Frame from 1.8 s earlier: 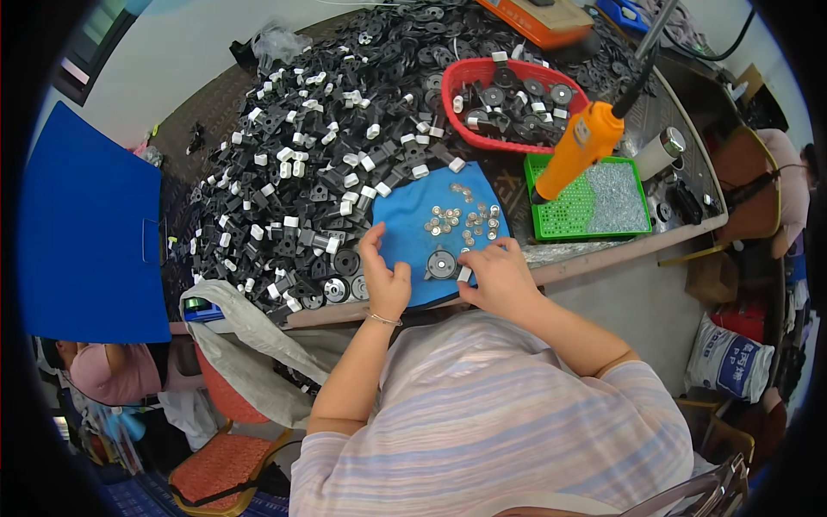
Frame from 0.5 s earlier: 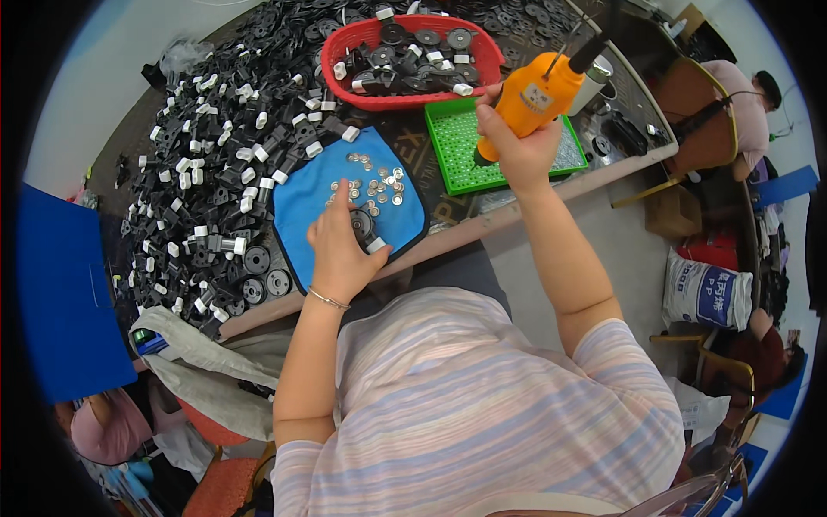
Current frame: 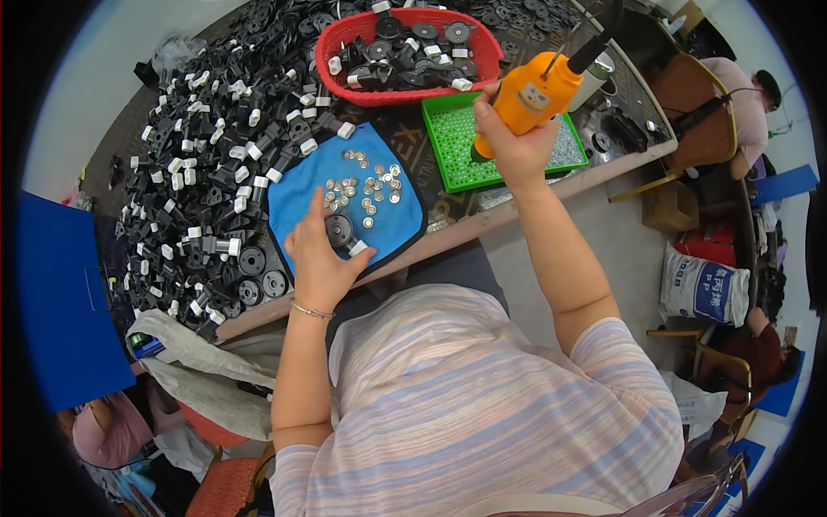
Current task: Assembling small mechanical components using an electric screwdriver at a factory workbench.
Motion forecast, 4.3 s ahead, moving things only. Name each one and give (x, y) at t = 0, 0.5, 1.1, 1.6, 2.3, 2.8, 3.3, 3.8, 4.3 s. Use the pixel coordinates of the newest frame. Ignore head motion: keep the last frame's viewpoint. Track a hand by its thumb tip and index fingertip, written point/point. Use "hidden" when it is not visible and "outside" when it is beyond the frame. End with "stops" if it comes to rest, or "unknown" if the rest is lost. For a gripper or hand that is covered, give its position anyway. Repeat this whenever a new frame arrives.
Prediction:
orange electric screwdriver: (531, 100) (536, 99) (429, 128) (359, 143) (516, 106) (537, 119) (543, 118) (548, 112) (411, 161)
left hand: (367, 255)/(319, 190) (367, 252)/(319, 203) (358, 243)/(333, 217) (361, 243)/(335, 217) (363, 244)/(339, 219) (351, 246)/(330, 218) unknown
right hand: (476, 105)/(488, 90) (480, 103)/(492, 87) (339, 167)/(342, 135) (277, 210)/(276, 165) (440, 130)/(438, 92) (480, 116)/(497, 96) (485, 114)/(497, 98) (494, 109)/(505, 92) (320, 214)/(319, 182)

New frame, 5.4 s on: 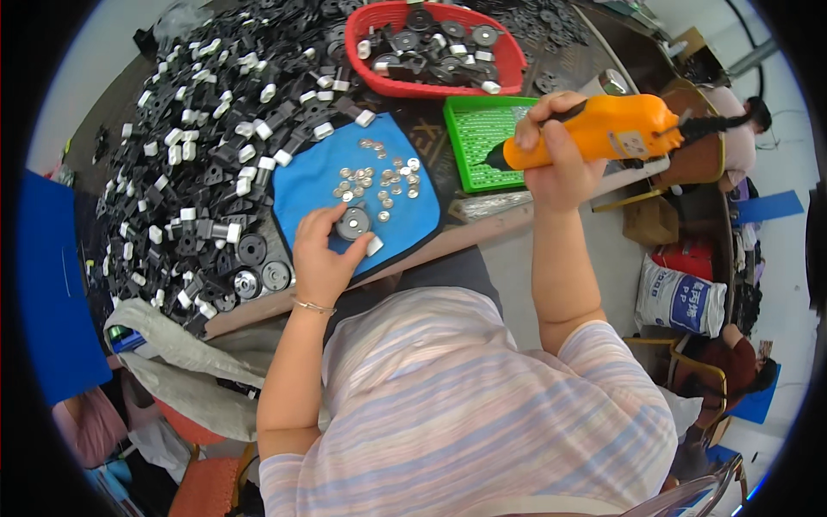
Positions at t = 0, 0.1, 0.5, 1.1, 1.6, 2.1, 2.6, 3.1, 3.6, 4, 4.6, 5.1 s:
orange electric screwdriver: (591, 133) (584, 133) (568, 125) (577, 125) (402, 140) (374, 144) (480, 164) (575, 185) (570, 159) (592, 120) (502, 46) (502, 46)
left hand: (366, 237)/(344, 209) (364, 237)/(343, 208) (363, 238)/(342, 209) (365, 237)/(342, 209) (374, 234)/(351, 207) (375, 236)/(351, 216) (366, 237)/(349, 205) (342, 96)/(325, 58) (256, 191)/(247, 147) (236, 159)/(250, 133) (241, 137)/(240, 112) (342, 204)/(316, 184)
right hand: (544, 131)/(553, 103) (542, 125)/(554, 105) (523, 119)/(538, 104) (532, 112)/(545, 98) (324, 189)/(327, 156) (308, 202)/(306, 174) (429, 227)/(413, 175) (543, 207)/(539, 166) (534, 164)/(546, 136) (553, 149)/(587, 118) (435, 235)/(439, 212) (356, 260)/(348, 212)

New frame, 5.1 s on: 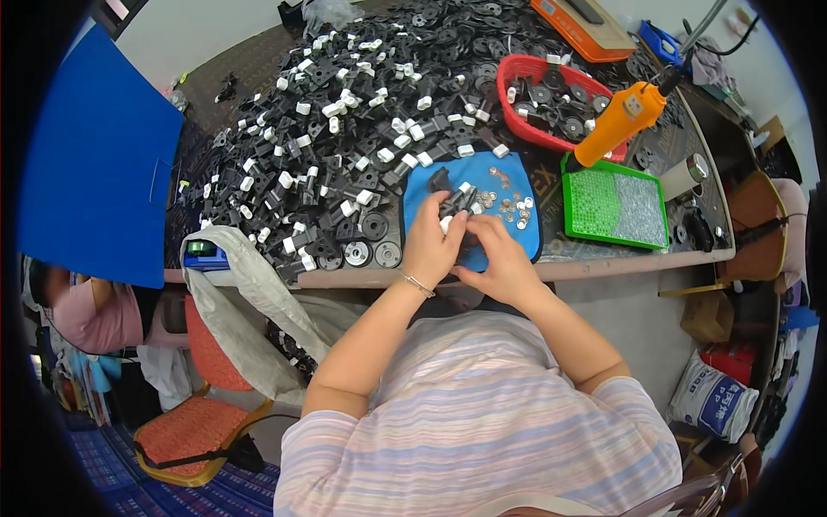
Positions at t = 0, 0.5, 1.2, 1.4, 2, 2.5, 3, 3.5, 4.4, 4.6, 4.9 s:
black bracket with white tip: hidden (426, 190) (426, 190) (426, 190) (426, 190) (428, 196) (429, 192) (430, 216) stops
black bracket with white tip: hidden (448, 210) (516, 244) stops
black bracket with white tip: hidden (436, 243) (464, 251) (478, 245) (470, 250) stops
black bracket with white tip: hidden (407, 215) (422, 226) (424, 228) (439, 238) (428, 246) stops
black round disc: (441, 180) (473, 175) stops
small silver washer: hidden hidden hidden hidden hidden hidden hidden hidden hidden (472, 193) (447, 192)
left hand: (463, 215)/(442, 192) (412, 247)/(401, 218) (440, 241)/(434, 220) (469, 246)/(464, 231) (432, 257)/(441, 220) (417, 254)/(427, 235) (381, 227)/(392, 204) (356, 193)/(368, 178) (439, 198)/(436, 180) (435, 196)/(435, 172) (439, 201)/(439, 186)
right hand: (460, 265)/(467, 222) (481, 245)/(478, 225) (513, 233)/(509, 225) (508, 228)/(505, 224) (476, 209)/(473, 198) (428, 201)/(429, 181) (438, 203)/(425, 182) (448, 223)/(430, 210) (490, 207)/(491, 202) (476, 202)/(475, 196) (452, 196)/(452, 189)

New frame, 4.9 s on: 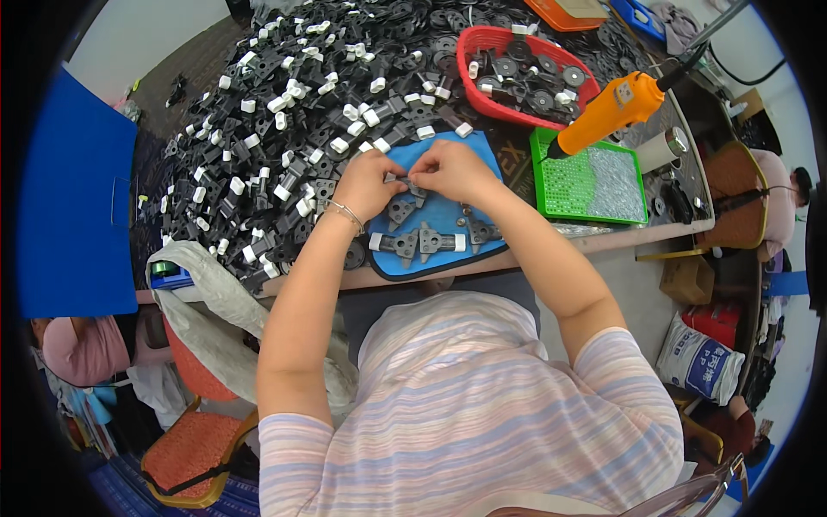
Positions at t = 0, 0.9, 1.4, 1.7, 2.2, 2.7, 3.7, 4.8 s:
left hand: (401, 188)/(400, 172) (389, 190)/(384, 173) (373, 233)/(370, 226) (373, 236)/(373, 230) (417, 266)/(386, 239) (413, 253)/(382, 226) stops
right hand: (415, 182)/(414, 174) (473, 206)/(467, 199) (404, 211)/(407, 206) (404, 208)/(409, 200) (463, 199)/(462, 191) (478, 220)/(471, 215) (404, 230)/(400, 222) (502, 260)/(487, 229)

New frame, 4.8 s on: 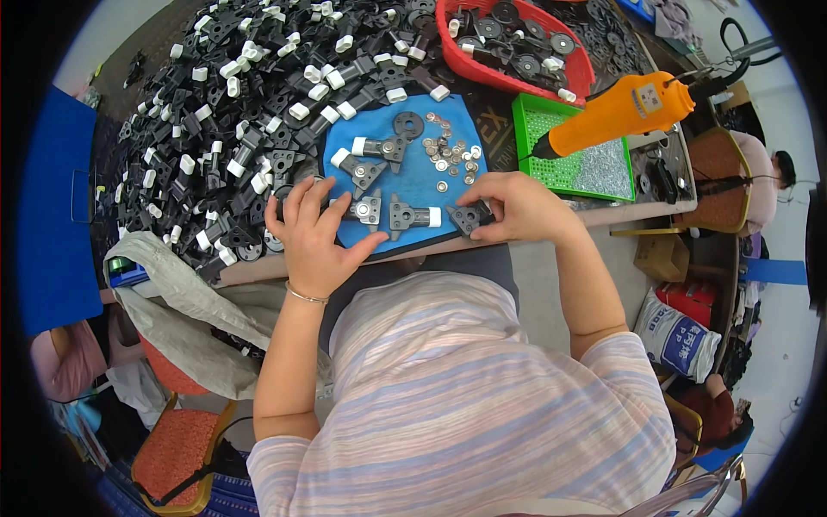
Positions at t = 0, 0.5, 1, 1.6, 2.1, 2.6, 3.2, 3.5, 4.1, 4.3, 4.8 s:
black round disc: (408, 125) (408, 125) (408, 125) (408, 125) (408, 125) (408, 125) (408, 125) (408, 125) (411, 122) (420, 121) (426, 139)
right hand: (481, 236)/(464, 203) (465, 179)/(463, 167) (463, 182)/(459, 168) (416, 224)/(410, 209) (478, 218)/(470, 203) (485, 216)/(475, 198) (480, 222)/(475, 205) (459, 228)/(454, 213) (418, 141)/(407, 108) (427, 135)/(418, 108) (433, 152)/(416, 120)

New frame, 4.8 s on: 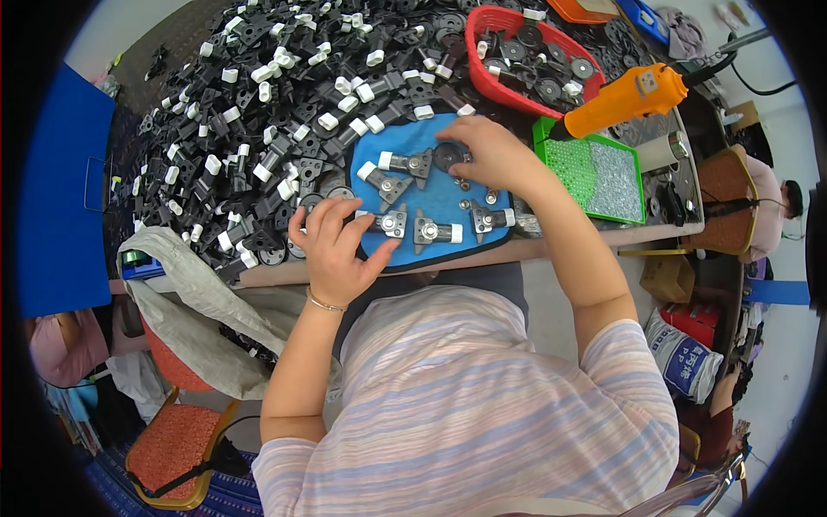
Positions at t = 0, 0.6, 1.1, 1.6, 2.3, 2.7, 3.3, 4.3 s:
black round disc: (451, 156) (434, 232) stops
black round disc: hidden hidden hidden (340, 202) (338, 203) (384, 186) stops
left hand: (393, 241)/(369, 223) (392, 239)/(370, 222) (392, 237)/(368, 219) (358, 234)/(344, 218) (338, 219)/(332, 186) (396, 198)/(368, 178) (391, 206)/(378, 174) (330, 253)/(322, 214)
right hand: (457, 169)/(442, 137) (430, 257)/(433, 216) (430, 253)/(424, 214) (430, 251)/(420, 213) (432, 255)/(422, 213) (456, 250)/(460, 216) (521, 231)/(528, 223) (520, 233)/(526, 226)

